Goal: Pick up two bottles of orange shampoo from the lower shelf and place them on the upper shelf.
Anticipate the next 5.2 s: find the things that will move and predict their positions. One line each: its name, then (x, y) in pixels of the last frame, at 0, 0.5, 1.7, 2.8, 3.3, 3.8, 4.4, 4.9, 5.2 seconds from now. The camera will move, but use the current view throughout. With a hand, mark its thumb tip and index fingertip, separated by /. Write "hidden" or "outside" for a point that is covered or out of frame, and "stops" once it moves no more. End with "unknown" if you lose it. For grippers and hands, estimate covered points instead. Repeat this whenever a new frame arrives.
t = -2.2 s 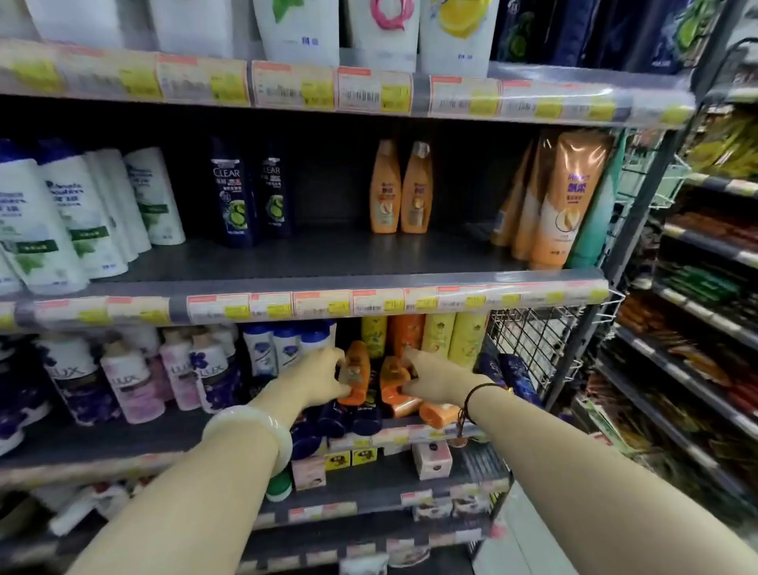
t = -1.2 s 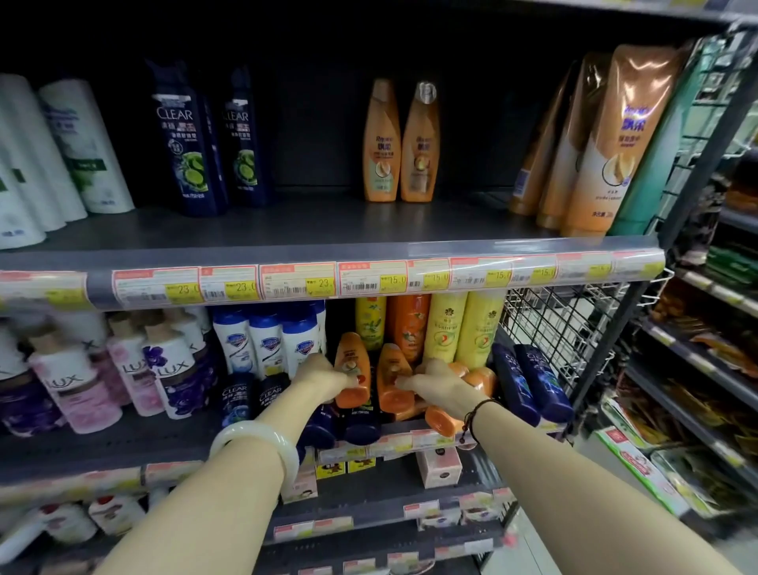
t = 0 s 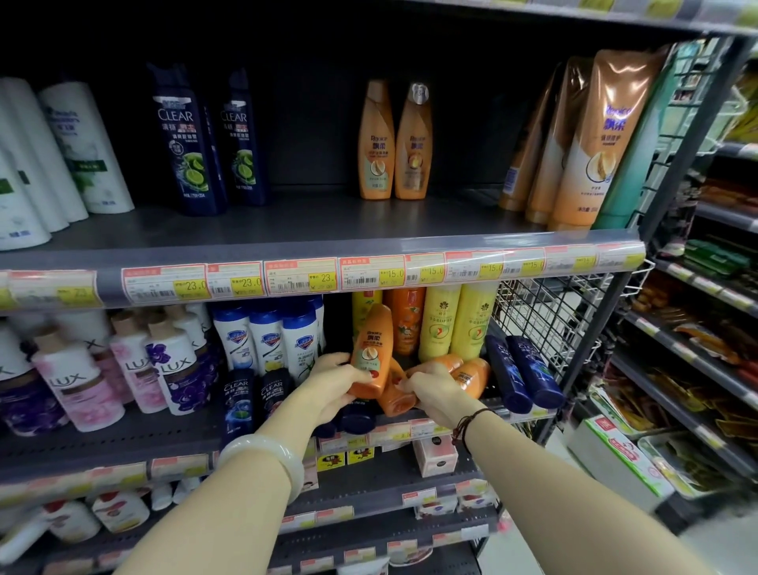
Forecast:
orange shampoo bottle: (372, 351) (354, 362) (334, 392) (388, 142) (400, 155) stops
orange shampoo bottle with cap sticker: (396, 388) (390, 386) (392, 374) (443, 166) (436, 168) (432, 166) (445, 152) stops
left hand: (374, 382)/(360, 359) (360, 395)/(357, 377) (346, 436)/(343, 389) (395, 193)/(384, 149) (408, 191)/(388, 158) (406, 190)/(389, 169) (377, 216)/(365, 187) (347, 273)/(346, 243) (309, 348)/(310, 322)
right hand: (395, 388)/(399, 384) (396, 399)/(407, 383) (389, 432)/(383, 376) (437, 206)/(438, 163) (439, 202)/(440, 167) (438, 197)/(436, 174) (448, 206)/(447, 191) (405, 283)/(407, 256) (376, 354)/(379, 323)

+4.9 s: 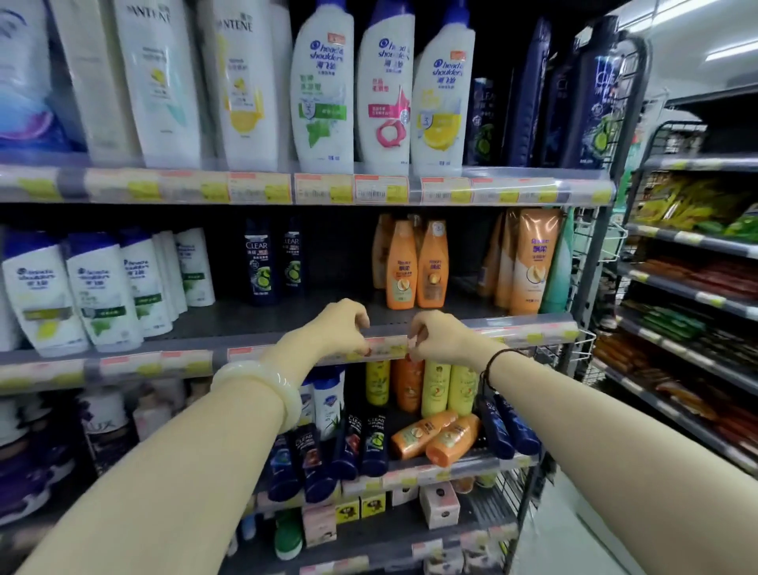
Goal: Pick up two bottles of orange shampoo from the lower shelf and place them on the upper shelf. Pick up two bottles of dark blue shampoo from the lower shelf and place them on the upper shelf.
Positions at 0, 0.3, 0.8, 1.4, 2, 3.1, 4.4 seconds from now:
dark blue Clear bottle with blue graphic: (281, 465) (281, 465) (281, 465) (280, 459) (279, 459) (283, 440) (275, 361)
dark blue Clear bottle with red graphic: (311, 462) (311, 462) (311, 462) (310, 459) (312, 459) (319, 446) (320, 361)
left hand: (372, 350)/(370, 330) (347, 401)/(346, 383) (296, 464)/(293, 444) (286, 468)/(275, 451) (287, 471)/(273, 440) (289, 459)/(285, 441) (280, 386)/(287, 342)
right hand: (409, 356)/(409, 338) (390, 405)/(392, 384) (348, 456)/(350, 441) (306, 457)/(314, 443) (301, 458)/(312, 454) (315, 454)/(323, 446) (321, 385)/(314, 339)

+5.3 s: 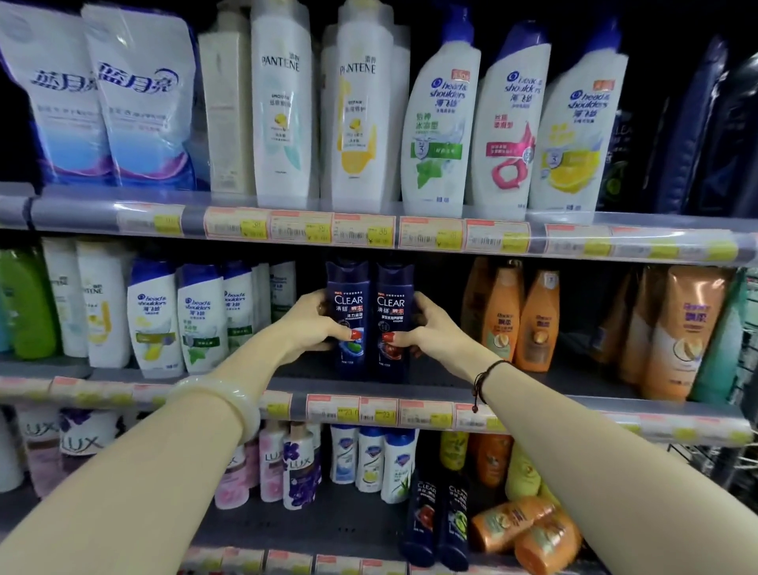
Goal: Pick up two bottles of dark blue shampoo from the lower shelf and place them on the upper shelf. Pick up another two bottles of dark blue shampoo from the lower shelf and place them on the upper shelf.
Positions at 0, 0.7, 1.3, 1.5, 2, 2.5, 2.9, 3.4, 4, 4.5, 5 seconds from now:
dark blue Clear bottle with blue graphic: (348, 319) (348, 311) (347, 310) (347, 310) (347, 306) stops
dark blue Clear bottle with red graphic: (394, 321) (382, 310) stops
dark blue Clear bottle with red graphic: (422, 518) (422, 518) (422, 518) (422, 518) (422, 518) (422, 518) (422, 518) (422, 514) (416, 517) (411, 519) (407, 524)
dark blue Clear bottle with lime graphic: (455, 522) (455, 522) (455, 522) (455, 522) (455, 522) (455, 522) (455, 522) (451, 518) (447, 521) (442, 525) (440, 530)
left hand: (352, 338)/(352, 300) (352, 323)/(345, 290) (352, 324)/(346, 294) (351, 323)/(341, 299) (354, 347)/(344, 332) (377, 394)/(376, 379) (406, 477)/(404, 456) (429, 535)/(422, 509) (427, 521)/(419, 504) (425, 515)/(420, 493) (419, 522)/(414, 489)
right hand: (389, 339)/(392, 300) (381, 324)/(394, 297) (385, 324)/(392, 298) (383, 327)/(393, 305) (403, 354)/(404, 342) (433, 402)/(425, 388) (459, 480)/(453, 463) (483, 536)/(475, 523) (461, 528)/(465, 519) (447, 516)/(453, 522) (439, 519)/(447, 519)

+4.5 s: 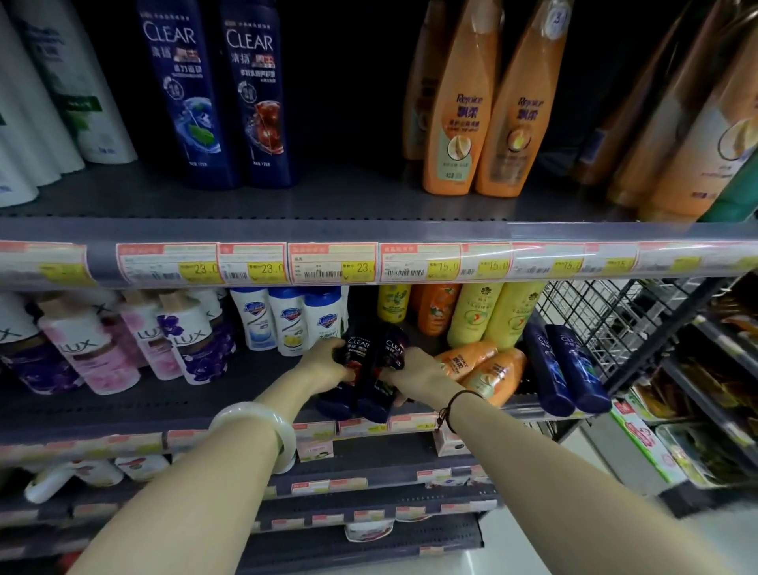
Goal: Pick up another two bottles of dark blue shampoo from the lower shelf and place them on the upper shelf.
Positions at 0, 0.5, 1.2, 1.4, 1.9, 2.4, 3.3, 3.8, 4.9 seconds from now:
dark blue Clear bottle with red graphic: (347, 375) (343, 380) (340, 383) (343, 378) (344, 367) (327, 363) (296, 378) (224, 162) (199, 117)
dark blue Clear bottle with lime graphic: (381, 375) (378, 380) (378, 383) (383, 376) (387, 367) (377, 356) (362, 375) (320, 164) (272, 121)
left hand: (356, 376)/(352, 353) (349, 383)/(345, 350) (343, 393)/(347, 376) (346, 390)/(349, 371) (350, 393)/(352, 356) (328, 406)/(329, 346) (285, 446)/(295, 354) (192, 215)/(205, 88) (190, 129)/(166, 65)
right hand: (381, 374)/(389, 377) (371, 378)/(382, 376) (365, 398)/(379, 388) (370, 395)/(384, 379) (376, 395)/(394, 362) (371, 397)/(377, 353) (353, 441)/(350, 366) (294, 213)/(296, 131) (258, 141)/(273, 96)

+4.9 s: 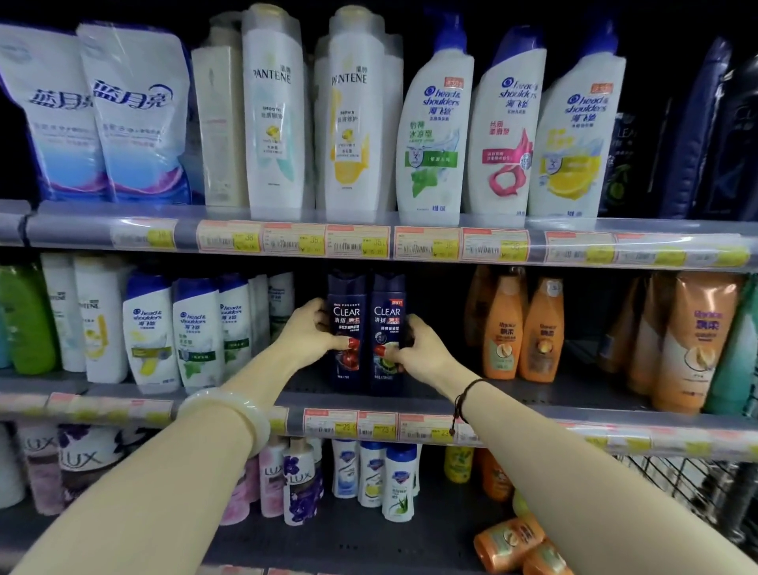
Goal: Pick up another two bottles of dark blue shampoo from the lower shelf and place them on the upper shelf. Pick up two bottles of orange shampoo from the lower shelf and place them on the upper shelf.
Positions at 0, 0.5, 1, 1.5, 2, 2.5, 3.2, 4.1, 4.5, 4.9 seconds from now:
orange shampoo bottle: (509, 539) (509, 539) (509, 539) (509, 539) (509, 539) (529, 539) (515, 539) (507, 533) (508, 544) (507, 552)
orange shampoo bottle: (546, 561) (546, 561) (546, 561) (546, 561) (546, 561) (557, 560) (557, 557) (557, 561) stops
left hand: (353, 347)/(342, 313) (355, 338)/(338, 306) (363, 362)/(353, 347) (433, 447)/(429, 429) (486, 558)/(484, 533) (516, 549)/(516, 537) (520, 544)/(519, 518) (514, 543)/(508, 516) (515, 560)/(509, 519) (515, 573)/(507, 512)
right hand: (385, 352)/(392, 325) (389, 346)/(399, 320) (402, 373)/(405, 357) (479, 480)/(476, 471) outside/(558, 570) (573, 570)/(570, 554) (554, 547)/(591, 558) (552, 571)/(572, 562) outside/(564, 556) outside/(562, 547)

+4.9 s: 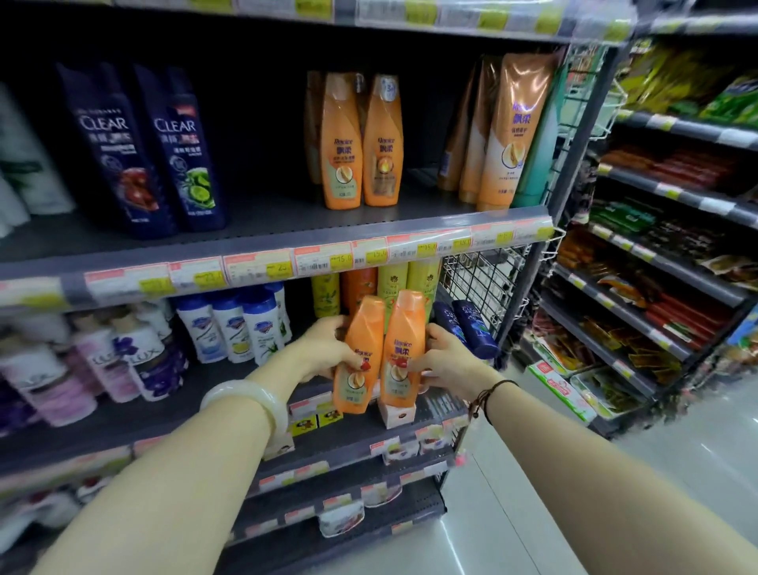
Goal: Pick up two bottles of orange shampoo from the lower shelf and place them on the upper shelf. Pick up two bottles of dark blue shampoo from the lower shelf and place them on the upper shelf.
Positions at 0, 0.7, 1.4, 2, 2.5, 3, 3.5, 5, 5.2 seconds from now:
orange shampoo bottle: (359, 356) (346, 274) (354, 147) (348, 158) stops
orange shampoo bottle: (403, 349) (405, 275) (410, 149) (396, 154) (392, 152) (395, 151) stops
left hand: (365, 369)/(361, 328) (355, 293)/(352, 235) (364, 165)/(347, 114) (365, 171)/(329, 126) (352, 178)/(332, 136) (348, 193)/(335, 184) (451, 229)/(444, 214) (458, 328)/(446, 314) (457, 327)/(443, 310)
right hand: (404, 372)/(405, 340) (414, 303)/(394, 268) (412, 184)/(409, 147) (397, 180)/(400, 148) (398, 179)/(401, 147) (414, 191)/(420, 174) (487, 246)/(490, 234) (475, 326)/(480, 326) (471, 322)/(476, 329)

